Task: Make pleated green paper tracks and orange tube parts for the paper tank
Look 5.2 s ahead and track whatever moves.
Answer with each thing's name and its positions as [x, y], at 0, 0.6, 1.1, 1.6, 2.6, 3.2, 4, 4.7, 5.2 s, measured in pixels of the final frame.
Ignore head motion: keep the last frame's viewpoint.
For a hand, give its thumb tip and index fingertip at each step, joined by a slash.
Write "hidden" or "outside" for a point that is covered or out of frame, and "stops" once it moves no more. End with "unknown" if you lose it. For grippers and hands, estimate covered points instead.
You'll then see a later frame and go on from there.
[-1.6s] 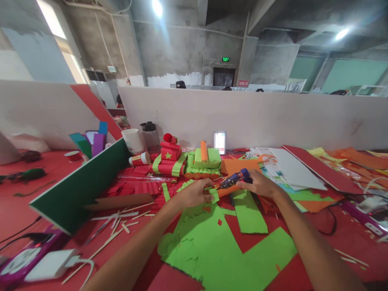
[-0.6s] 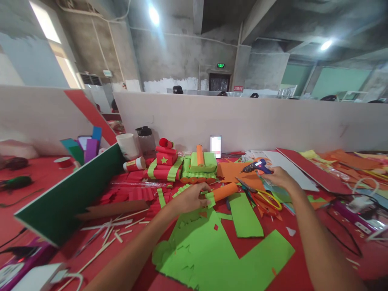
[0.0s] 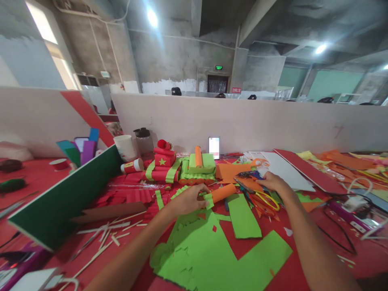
left hand: [210, 204]/[209, 194] [209, 201]/[209, 192] [207, 200]/[207, 189] [207, 199]/[206, 188] [207, 192]/[205, 187] [204, 196]/[206, 194] [204, 195]/[209, 195] [205, 196]/[208, 193] [204, 194]/[207, 192]
right hand: [256, 181]/[263, 183] [214, 200]/[210, 190] [210, 197]/[207, 190] [209, 197]/[207, 191] [209, 196]/[206, 192] [209, 197]/[206, 192] [209, 200]/[210, 194] [210, 197]/[209, 194] [210, 196]/[209, 194]

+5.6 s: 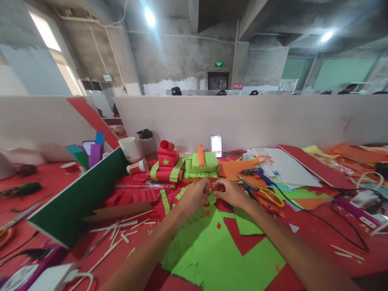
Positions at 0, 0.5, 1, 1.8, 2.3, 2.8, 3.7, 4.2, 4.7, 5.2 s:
pleated green paper strip: [212, 199] [210, 197] [211, 198] [212, 198] [212, 198] [212, 196] [211, 188] stops
left hand: [206, 191]/[210, 190] [202, 187]/[205, 185] [205, 193]/[209, 194] [205, 193]/[208, 196] [205, 194]/[207, 196] [209, 195]/[208, 191] [209, 190]/[214, 181] [209, 189]/[214, 180] [209, 190]/[213, 181] [210, 192]/[212, 184]
right hand: [215, 193]/[213, 190] [212, 190]/[210, 191] [211, 190]/[210, 192] [211, 190]/[210, 192] [211, 191]/[210, 192] [213, 197]/[211, 185] [213, 196]/[211, 181] [213, 196]/[211, 179] [214, 188]/[211, 183] [213, 190]/[212, 188]

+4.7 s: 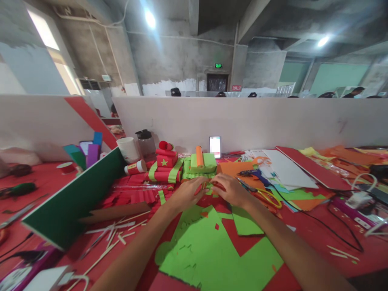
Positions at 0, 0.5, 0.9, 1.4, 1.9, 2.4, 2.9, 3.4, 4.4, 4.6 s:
wide orange paper tube: [217, 188] [216, 187] [217, 188] [217, 187] [217, 187] [216, 184] [217, 178] [217, 184] stops
pleated green paper strip: [209, 188] [208, 189] [208, 188] [209, 188] [208, 188] [203, 183] [200, 184] [207, 203] [221, 209] [225, 207]
left hand: [207, 191]/[211, 182] [209, 193]/[210, 185] [208, 193]/[210, 186] [207, 188]/[209, 182] [206, 188]/[210, 183] [203, 181]/[203, 177] [199, 178]/[202, 176] [212, 185]/[214, 180] [215, 187]/[214, 187] [216, 185]/[215, 189]
right hand: [212, 189]/[210, 184] [211, 191]/[211, 189] [211, 191]/[210, 190] [212, 194]/[207, 182] [212, 193]/[207, 185] [214, 193]/[211, 176] [220, 181]/[218, 169] [218, 182]/[217, 169] [215, 183]/[213, 177] [214, 181]/[211, 177]

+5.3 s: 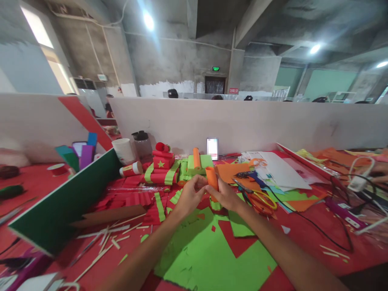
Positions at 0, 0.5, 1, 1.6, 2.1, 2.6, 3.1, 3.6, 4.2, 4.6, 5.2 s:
right hand: [209, 185]/[206, 178] [210, 184]/[207, 179] [213, 180]/[207, 180] [212, 180]/[206, 185] [213, 180]/[203, 182] [212, 180]/[204, 182] [214, 180]/[205, 178] [213, 180]/[204, 179] [212, 180]/[206, 170] [211, 183]/[206, 171] [212, 182]/[205, 174]

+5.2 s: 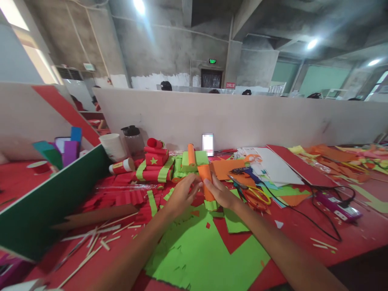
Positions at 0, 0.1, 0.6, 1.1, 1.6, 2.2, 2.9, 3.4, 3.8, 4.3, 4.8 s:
blue hot glue gun: [245, 171] [245, 171] [245, 171] [245, 171] [245, 171] [245, 171] [245, 171] [244, 172] [248, 167] [260, 148] [227, 136]
wide orange paper tube: [207, 182] [207, 182] [207, 178] [206, 176] [199, 182] [194, 179] [191, 165] [188, 135] [184, 138] [184, 137] [194, 142]
pleated green paper strip: [211, 205] [211, 206] [211, 202] hidden hidden [214, 182] [212, 166] [205, 136] [201, 139] [202, 139] [210, 145]
left hand: [201, 184]/[202, 187] [201, 184]/[201, 187] [204, 182]/[204, 184] [202, 182]/[205, 180] [201, 186]/[199, 176] [192, 178]/[182, 168] [190, 167]/[187, 161] [191, 134]/[185, 133] [186, 136]/[182, 135] [183, 135]/[183, 134] [194, 141]/[192, 140]
right hand: [206, 180]/[200, 171] [206, 180]/[199, 172] [205, 180]/[202, 173] [203, 184]/[203, 171] [201, 194]/[200, 170] [209, 190]/[205, 173] [226, 173]/[224, 157] [250, 179]/[255, 182] [254, 173]/[257, 177] [249, 158]/[252, 157] [216, 143]/[217, 144]

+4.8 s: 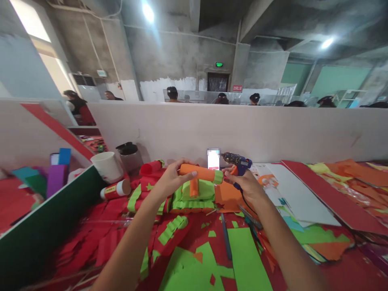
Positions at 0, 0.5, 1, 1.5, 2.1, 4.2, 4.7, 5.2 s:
blue hot glue gun: [239, 162] [241, 161] [286, 153] [256, 161] [221, 174] stops
wide orange paper tube: [198, 172] [206, 175] [187, 164] [179, 160] [179, 161] [199, 209] [231, 251] [214, 283]
pleated green paper strip: [218, 177] [224, 178] [207, 163] [200, 156] [200, 158] [219, 230] [232, 259] [246, 288]
left hand: [197, 173]/[196, 167] [205, 175]/[203, 169] [187, 164]/[183, 158] [178, 161]/[176, 157] [180, 162]/[177, 157] [196, 206]/[195, 198] [234, 247]/[224, 225] [222, 221]/[218, 218]
right hand: [226, 174]/[227, 172] [229, 173]/[230, 172] [267, 162]/[274, 164] [250, 175]/[250, 171] [225, 186]/[225, 191] [222, 182]/[228, 186] [224, 188]/[228, 187] [225, 185]/[227, 185]

